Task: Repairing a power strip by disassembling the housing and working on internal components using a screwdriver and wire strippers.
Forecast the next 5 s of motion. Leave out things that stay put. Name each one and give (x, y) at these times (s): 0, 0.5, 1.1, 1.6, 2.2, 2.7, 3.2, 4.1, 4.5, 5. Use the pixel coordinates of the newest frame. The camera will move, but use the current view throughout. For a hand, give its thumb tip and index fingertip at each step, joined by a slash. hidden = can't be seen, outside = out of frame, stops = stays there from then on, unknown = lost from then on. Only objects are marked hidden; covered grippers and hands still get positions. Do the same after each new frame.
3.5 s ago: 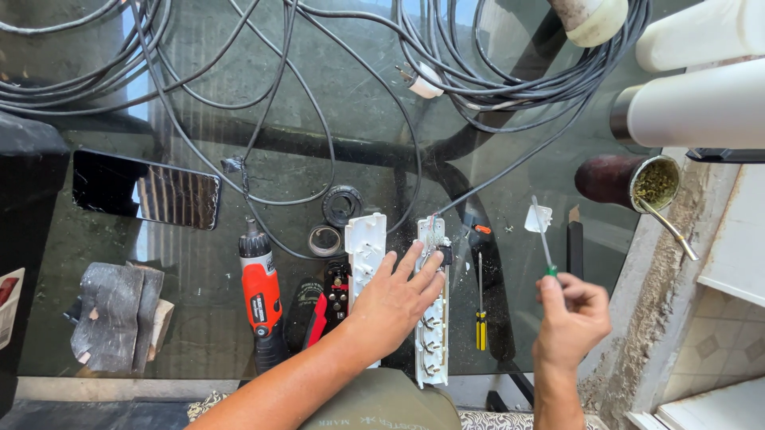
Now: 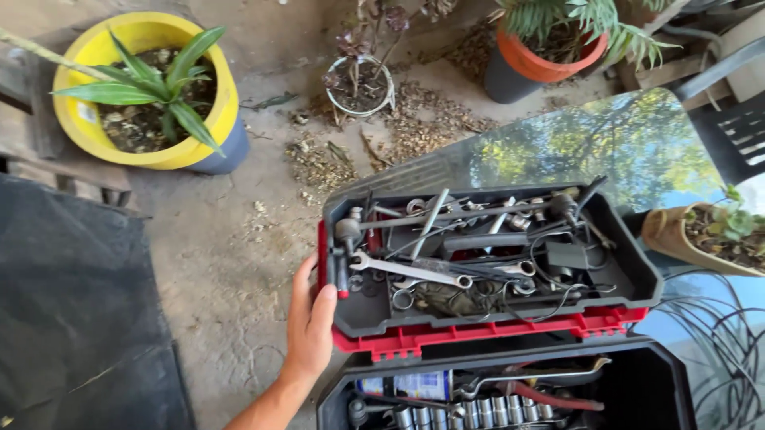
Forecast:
red toolbox lid with black tool tray: (484, 265) (478, 262) (478, 264) (491, 278) (497, 317) stops
rail of chrome sockets: (472, 414) (472, 414) (472, 414) (472, 414) (472, 414) (472, 414) (486, 418) outside outside (511, 422)
left hand: (327, 288)/(318, 255) (323, 289)/(317, 258) (321, 286)/(316, 257) (316, 283)/(311, 254) (322, 275)/(304, 254) outside outside/(443, 405) outside outside outside/(486, 425)

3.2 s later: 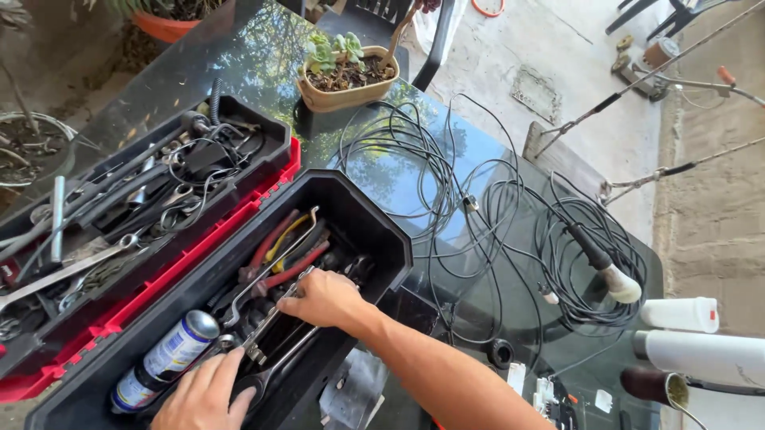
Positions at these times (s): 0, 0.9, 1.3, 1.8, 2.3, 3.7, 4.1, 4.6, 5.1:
rail of chrome sockets: (265, 322) (272, 327) (260, 334) (239, 307) (97, 314) (113, 400) (126, 396) stops
long dark wrench: hidden hidden hidden hidden hidden (289, 314) (284, 291) (250, 271) (261, 255)
left hand: (249, 400)/(239, 346) (251, 373)/(246, 328) (256, 381)/(242, 327) (215, 384)/(215, 327) outside/(109, 364) outside outside outside outside/(48, 429)
right hand: (278, 304)/(310, 309) (264, 350)/(313, 359) (233, 376)/(293, 374) (291, 313)/(296, 301) (313, 344)/(289, 316) (333, 317)/(327, 304) (301, 274)/(294, 275) (271, 219)/(266, 225) (344, 252)/(341, 254)

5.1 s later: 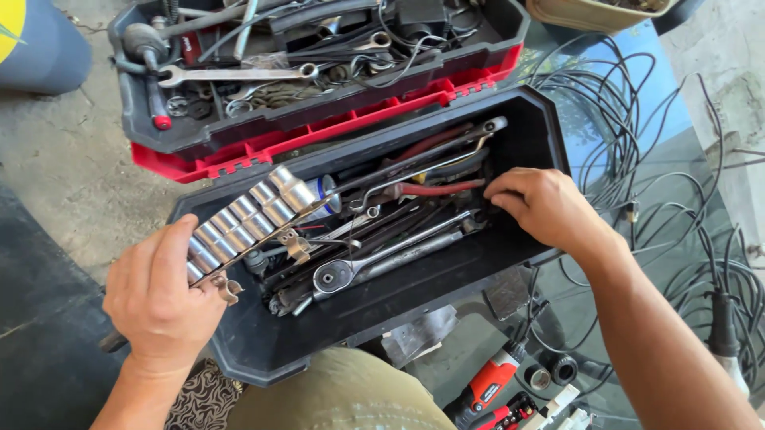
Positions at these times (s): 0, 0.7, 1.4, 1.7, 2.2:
chrome ratchet wrench with metal bar: (382, 258) (382, 258) (375, 271) (352, 282) (378, 222)
left hand: (182, 267)/(188, 221) (181, 258)/(191, 221) (179, 276)/(197, 221) (181, 267)/(195, 220) (189, 245)/(195, 220)
right hand: (495, 197)/(487, 197) (443, 262)/(430, 228) (436, 282)/(438, 255) (406, 315)/(405, 268) (456, 243)/(446, 234)

